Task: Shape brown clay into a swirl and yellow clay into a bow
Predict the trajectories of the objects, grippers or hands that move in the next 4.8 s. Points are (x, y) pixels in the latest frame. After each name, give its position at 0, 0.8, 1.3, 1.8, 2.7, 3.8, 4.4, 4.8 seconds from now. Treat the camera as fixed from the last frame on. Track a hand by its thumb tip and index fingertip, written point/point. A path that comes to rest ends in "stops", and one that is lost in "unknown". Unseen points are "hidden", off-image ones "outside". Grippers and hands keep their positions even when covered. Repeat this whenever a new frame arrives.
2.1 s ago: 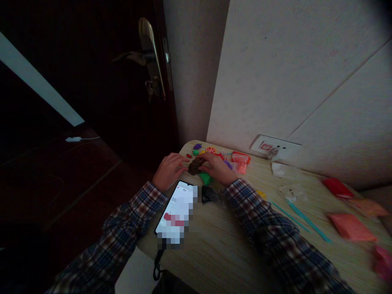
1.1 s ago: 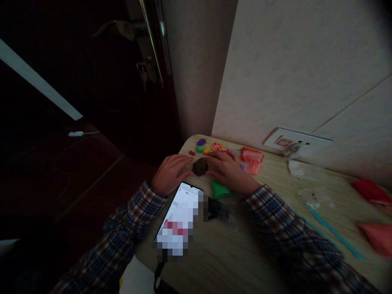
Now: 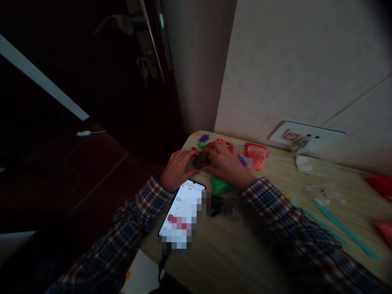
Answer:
brown clay swirl: (201, 160) (201, 151) (201, 154) (202, 162) stops
left hand: (200, 171)/(199, 153) (200, 162)/(198, 160) (197, 164)/(197, 164) (190, 173)/(195, 166) (191, 177)/(196, 165) (189, 176)/(197, 163) (190, 174)/(196, 159) (191, 172)/(196, 161)
right hand: (204, 165)/(205, 156) (206, 158)/(206, 159) (207, 163)/(206, 164) (216, 165)/(208, 160) (199, 160)/(198, 157) (215, 161)/(206, 163) (220, 166)/(207, 163) (222, 167)/(208, 164)

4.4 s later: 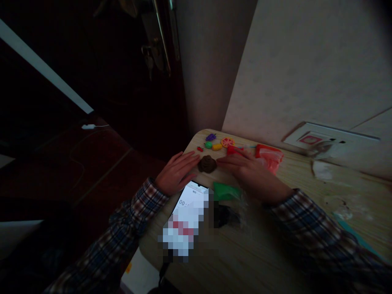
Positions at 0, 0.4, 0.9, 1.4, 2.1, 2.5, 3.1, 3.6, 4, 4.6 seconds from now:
bag of black clay: (224, 216) (224, 216) (224, 216) hidden hidden (269, 211) (274, 215) (296, 226) (324, 243) (308, 238)
bag of green clay: (225, 192) (225, 192) (225, 192) (225, 192) (241, 191) (245, 189) (250, 191) stops
left hand: (195, 176)/(202, 161) (196, 174)/(202, 162) (180, 178)/(190, 168) (234, 233)/(259, 212) (280, 223)/(290, 209) (291, 228)/(306, 211) (297, 230)/(315, 212) (329, 252)/(360, 227) (359, 266)/outside (328, 255)/(363, 244)
right hand: (229, 169)/(213, 165) (230, 171)/(215, 166) (286, 182)/(263, 169) (331, 277)/(298, 256) (370, 277)/(339, 259) (370, 276)/(340, 261) (369, 269)/(340, 254) (369, 258)/(341, 237) (385, 270)/(353, 264) outside/(373, 277)

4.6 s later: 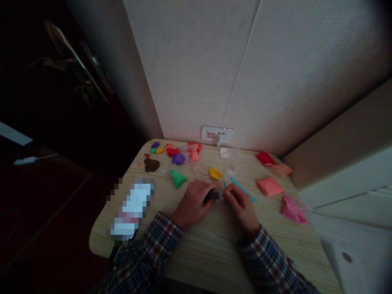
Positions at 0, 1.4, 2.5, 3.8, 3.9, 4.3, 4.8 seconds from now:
bag of black clay: (211, 196) hidden hidden hidden hidden (187, 175) (187, 175)
bag of green clay: (178, 178) (169, 176) stops
bag of pink clay: (293, 210) (293, 210) (293, 210) (287, 211) (287, 209) (274, 183) (275, 174)
thin teal sculpting stick: (225, 185) (225, 185) (225, 185) (225, 185) (225, 185) (230, 188) (228, 171)
left hand: (211, 199)/(220, 186) (192, 183)/(199, 169) (206, 180)/(211, 170) (201, 180)/(206, 166) (201, 180)/(205, 165) (230, 209)/(237, 206) (217, 190)/(227, 189)
right hand: (224, 191)/(225, 201) (225, 181)/(219, 167) (236, 176)/(232, 168) (297, 206)/(301, 200) (298, 204)/(298, 202) (290, 184)/(293, 187) (281, 179)/(288, 183)

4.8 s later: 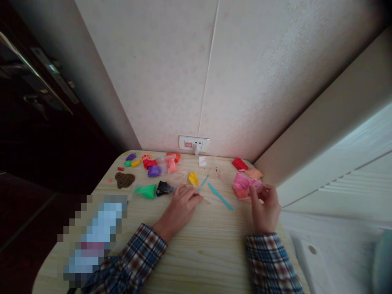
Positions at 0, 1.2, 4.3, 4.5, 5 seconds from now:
bag of pink clay: (245, 182) (237, 172) stops
packet of salmon clay: (241, 194) (206, 196) (244, 186) stops
left hand: (194, 203)/(204, 200) (198, 205)/(200, 189) (183, 192)/(189, 188) (183, 192)/(187, 186) (143, 167)/(155, 159)
right hand: (251, 187)/(257, 189) (201, 208)/(210, 183) unknown

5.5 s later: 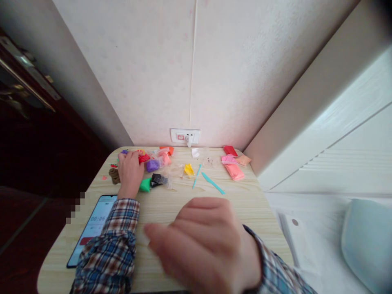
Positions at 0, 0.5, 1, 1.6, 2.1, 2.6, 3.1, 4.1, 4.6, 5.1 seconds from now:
clear bag of red clay: (144, 158) (180, 176) (185, 178) (189, 174) (194, 172) (194, 172) (186, 184) (169, 184) (171, 186) (172, 180)
thin teal sculpting stick: (197, 176) (197, 176) (197, 176) (197, 176) (197, 176) (197, 176) (197, 176) (198, 169) (181, 180) (190, 176)
left hand: (143, 161)/(145, 157) (176, 179)/(182, 176) (179, 180)/(189, 174) (188, 184)/(194, 171) (189, 183)/(194, 174) (190, 180)/(190, 180) (186, 185)/(195, 178) (185, 181)/(174, 190) (182, 187)/(174, 192) (180, 185)/(173, 173)
right hand: (164, 287)/(157, 278) (197, 175)/(190, 185) (190, 182)/(189, 188) (192, 185)/(190, 188) (197, 184)/(194, 185) (197, 183)/(195, 185) (194, 183)/(191, 187) (211, 176)/(209, 179) (202, 180)/(204, 182) (201, 177)/(202, 180)

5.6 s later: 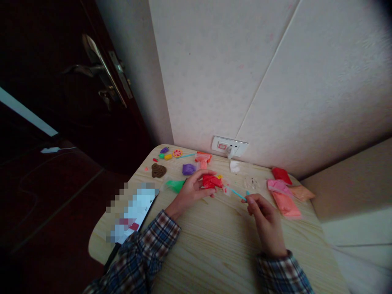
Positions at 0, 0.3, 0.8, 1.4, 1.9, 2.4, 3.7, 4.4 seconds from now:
clear bag of red clay: (212, 181) (209, 185) (205, 184) (208, 182) (209, 185) (200, 182) (213, 190) (217, 191)
thin teal sculpting stick: (238, 195) (230, 200) (223, 204) (230, 202) (231, 203) (232, 199) (235, 204) (244, 204)
left hand: (219, 191)/(214, 175) (215, 182)/(213, 182) (209, 177)/(204, 183) (214, 184)/(209, 176) (214, 185)/(205, 184) (202, 174)/(202, 181) (222, 194)/(216, 196) (224, 196)/(221, 192)
right hand: (248, 199)/(243, 205) (239, 203)/(235, 209) (227, 213)/(226, 213) (238, 207)/(233, 214) (237, 208)/(233, 216) (241, 210)/(236, 217) (241, 210)/(234, 209) (243, 206)/(240, 207)

